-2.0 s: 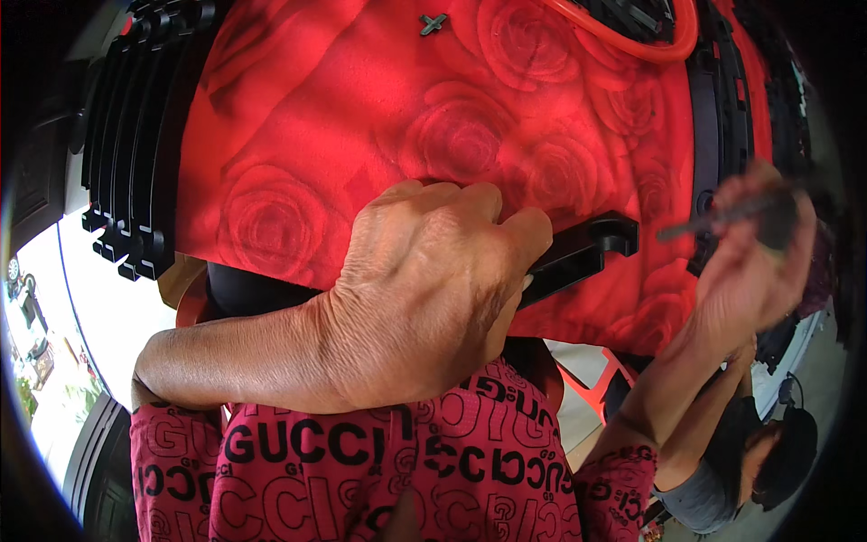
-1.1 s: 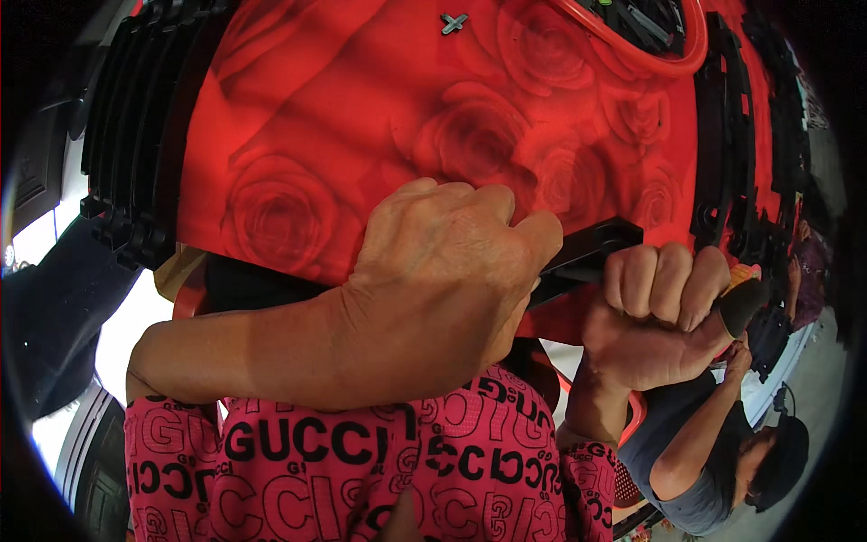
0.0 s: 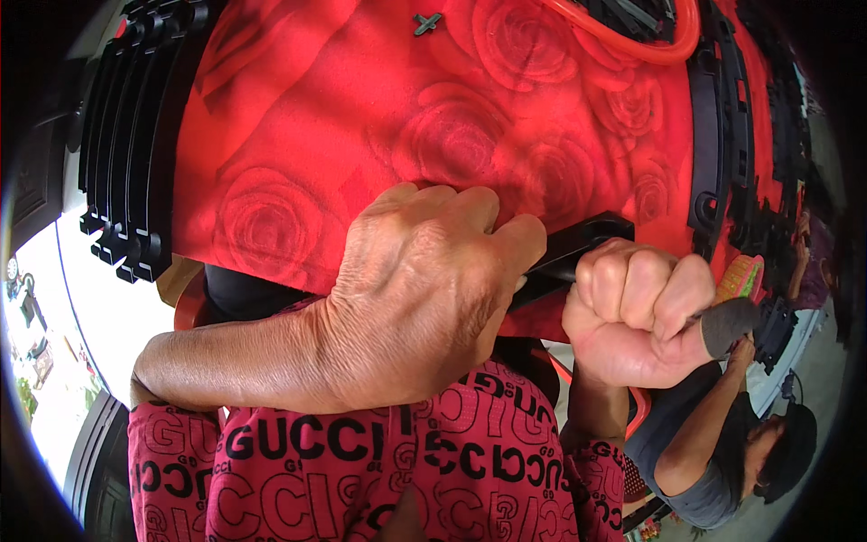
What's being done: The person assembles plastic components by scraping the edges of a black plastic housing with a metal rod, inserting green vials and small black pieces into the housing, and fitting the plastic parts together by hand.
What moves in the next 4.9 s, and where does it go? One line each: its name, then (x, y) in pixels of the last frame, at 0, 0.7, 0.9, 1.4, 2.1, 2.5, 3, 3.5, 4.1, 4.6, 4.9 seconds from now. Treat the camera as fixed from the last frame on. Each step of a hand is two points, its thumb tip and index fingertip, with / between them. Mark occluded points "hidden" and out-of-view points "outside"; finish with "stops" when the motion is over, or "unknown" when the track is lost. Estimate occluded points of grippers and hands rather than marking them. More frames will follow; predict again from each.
black plastic housing: (545, 263) (547, 305) (549, 314) (537, 373) (509, 326) (489, 293) (486, 300) (468, 290) (472, 320) (470, 339) (470, 344)
dark metal rod: (596, 282) (648, 98) (637, 117) stops
left hand: (499, 284)/(497, 260) (506, 304)/(499, 292) (504, 314)/(494, 307) (494, 377)/(502, 341) (476, 354)/(458, 328) (458, 327)/(451, 265) (494, 346)/(468, 264) (493, 343)/(451, 239) (496, 361)/(469, 256) (482, 371)/(465, 280) (481, 375)/(475, 284)
right hand: (698, 331)/(659, 333) (626, 86)/(628, 64) (680, 103)/(663, 71) (677, 341)/(663, 266) (560, 404)/(629, 385) (511, 352)/(544, 322) (458, 341)/(534, 273) (427, 330)/(464, 278) (420, 352)/(496, 331) (415, 363)/(477, 371) (417, 367)/(480, 377)

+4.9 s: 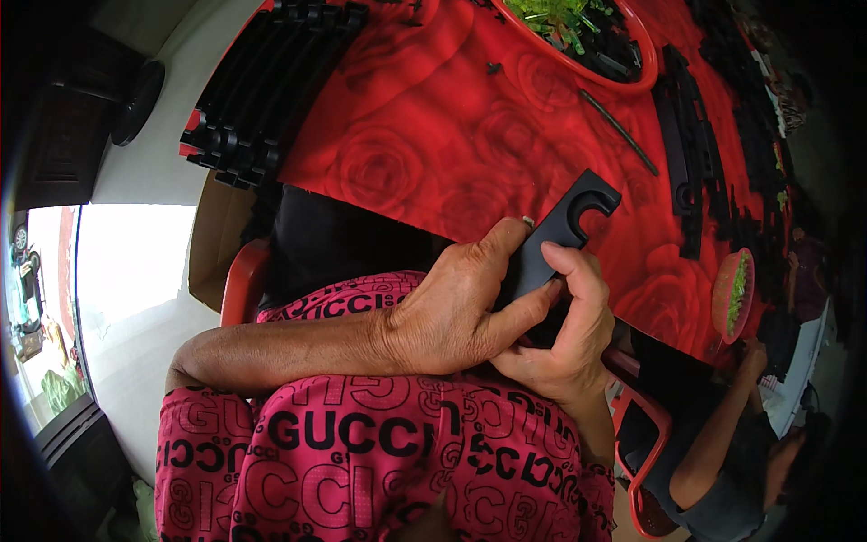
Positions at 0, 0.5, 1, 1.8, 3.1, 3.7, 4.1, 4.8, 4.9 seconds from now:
black plastic housing: (534, 263) (529, 240) (518, 259) (543, 243) (557, 226) (559, 255) (545, 217) (545, 230) (542, 239)
left hand: (541, 299)/(528, 234) (546, 281)/(516, 229) (526, 293)/(512, 234) (543, 283)/(549, 234) (487, 298)/(520, 258) (527, 304)/(557, 216) (528, 262)/(511, 229) (531, 283)/(506, 227) (538, 292)/(510, 233)
right hand: (486, 300)/(555, 239) (480, 285)/(555, 201) (478, 306)/(531, 233) (596, 242)/(654, 179) (551, 217)/(571, 169) (630, 195)/(635, 161) (556, 260)/(601, 202) (503, 268)/(580, 193) (500, 275)/(582, 200)

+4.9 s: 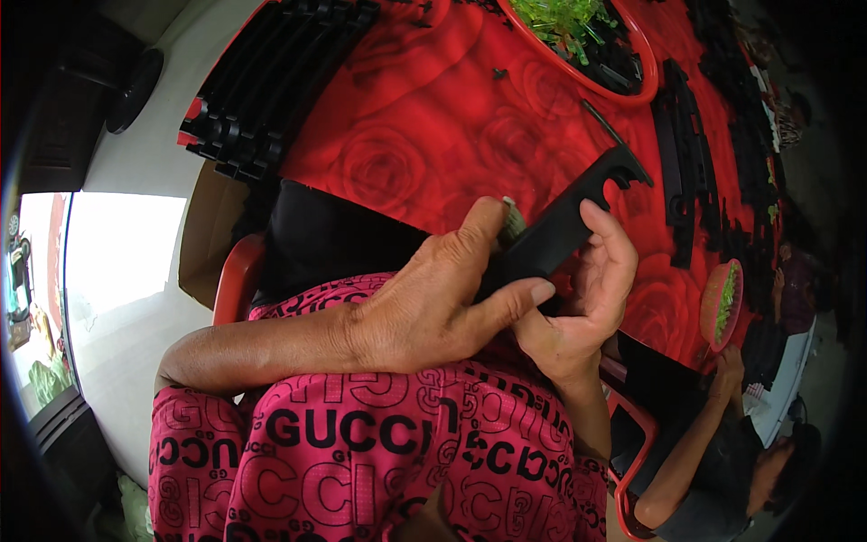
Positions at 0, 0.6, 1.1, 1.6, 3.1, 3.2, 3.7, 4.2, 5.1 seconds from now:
black plastic housing: (542, 244) (524, 267) (517, 250) (525, 268) (544, 270) (548, 273) (542, 280) (535, 275) (556, 259)
left hand: (536, 296)/(509, 238) (534, 310)/(503, 261) (548, 295)/(514, 245) (533, 307)/(517, 257) (546, 315)/(544, 279) (532, 313)/(536, 270) (521, 304)/(518, 279) (524, 291)/(513, 275) (520, 304)/(536, 226)
right hand: (499, 278)/(582, 208) (470, 305)/(559, 239) (464, 296)/(549, 230) (471, 309)/(548, 258) (586, 253)/(616, 186) (598, 246)/(622, 188) (597, 266)/(614, 218) (582, 274)/(604, 219) (654, 275)/(620, 202)

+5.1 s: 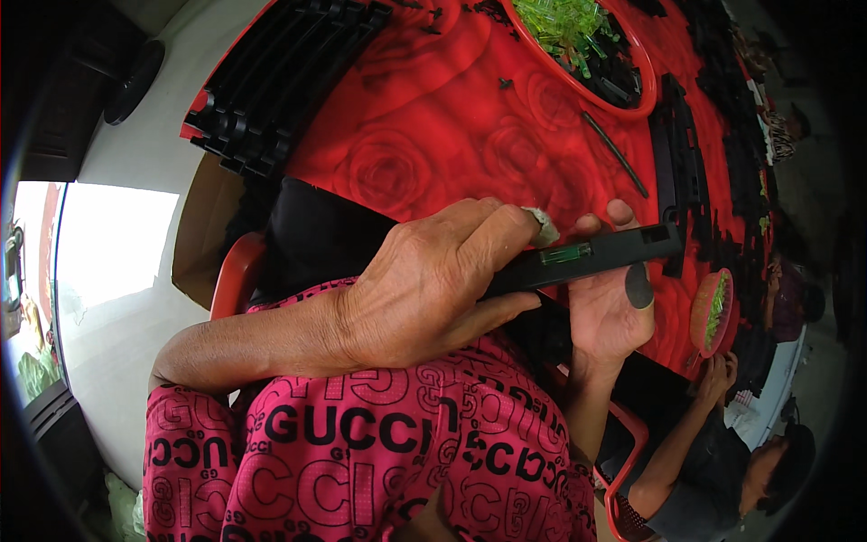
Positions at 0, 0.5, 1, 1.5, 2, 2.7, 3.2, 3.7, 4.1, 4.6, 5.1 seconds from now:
black plastic housing: (555, 264) (564, 268) (488, 201) (485, 198) (425, 136) (301, 70) (318, 65) hidden hidden hidden hidden
black plastic housing: (665, 169) (665, 169) (665, 169) (665, 169) (665, 169) (665, 169) (662, 166) (623, 186) (491, 167) (505, 197) (491, 197)
left hand: (520, 307)/(539, 231) (510, 296)/(538, 258) (459, 222)/(485, 161) (430, 224)/(470, 157) (368, 200)/(356, 159) (286, 117)/(270, 75) (296, 113)/(284, 68) (472, 249)/(488, 205) (497, 181)/(505, 163) (484, 177)/(482, 137) (437, 209)/(470, 159)
right hand: (649, 281)/(618, 211) (660, 297)/(604, 211) (615, 249)/(595, 251) (545, 239)/(579, 188) (576, 134)/(587, 77) (556, 210)/(557, 172) (667, 200)/(680, 184) (628, 246)/(652, 215) (531, 270)/(567, 204) (555, 236)/(569, 203) (595, 189)/(599, 160)

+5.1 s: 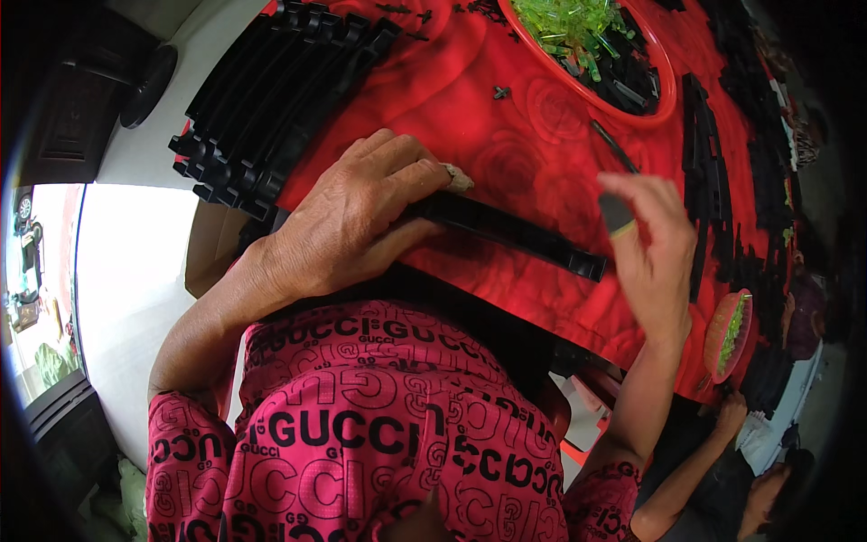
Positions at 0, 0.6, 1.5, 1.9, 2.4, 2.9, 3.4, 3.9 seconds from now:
green vial: hidden (592, 63) (510, 250) stops
left hand: (425, 233)/(458, 179) (430, 238)/(465, 188) (438, 270)/(445, 233) (444, 272)/(453, 248) (446, 280)/(462, 258) (435, 267)/(443, 242) (435, 266)/(459, 236) (436, 263)/(436, 243)
right hand: (600, 209)/(606, 176) (606, 76)/(610, 68) (553, 272)/(527, 232) (545, 276)/(530, 236) (542, 275)/(536, 235) (537, 279)/(533, 247) (532, 279)/(539, 250) (530, 273)/(544, 252)

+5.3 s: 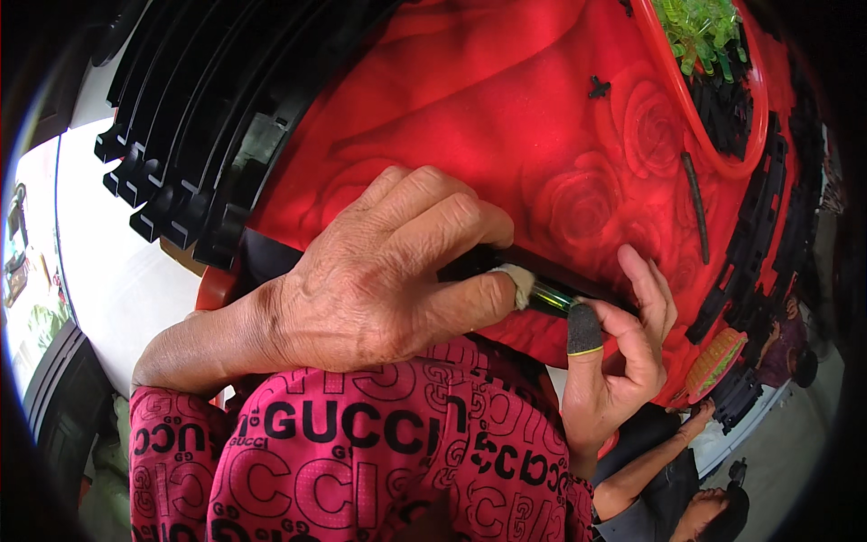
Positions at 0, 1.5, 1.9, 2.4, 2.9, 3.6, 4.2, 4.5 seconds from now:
left hand: (467, 306)/(482, 290) (465, 305)/(477, 287) (461, 316)/(478, 298) (466, 317)/(474, 294) (466, 322)/(479, 299) (462, 304)/(467, 289) (470, 327)/(485, 311) (472, 329)/(493, 313)
right hand: (565, 316)/(579, 303) (564, 322)/(579, 297) (564, 321)/(581, 295) (560, 323)/(581, 299) (559, 320)/(580, 302) (573, 319)/(593, 302) (576, 310)/(584, 298) (581, 307)/(580, 300)

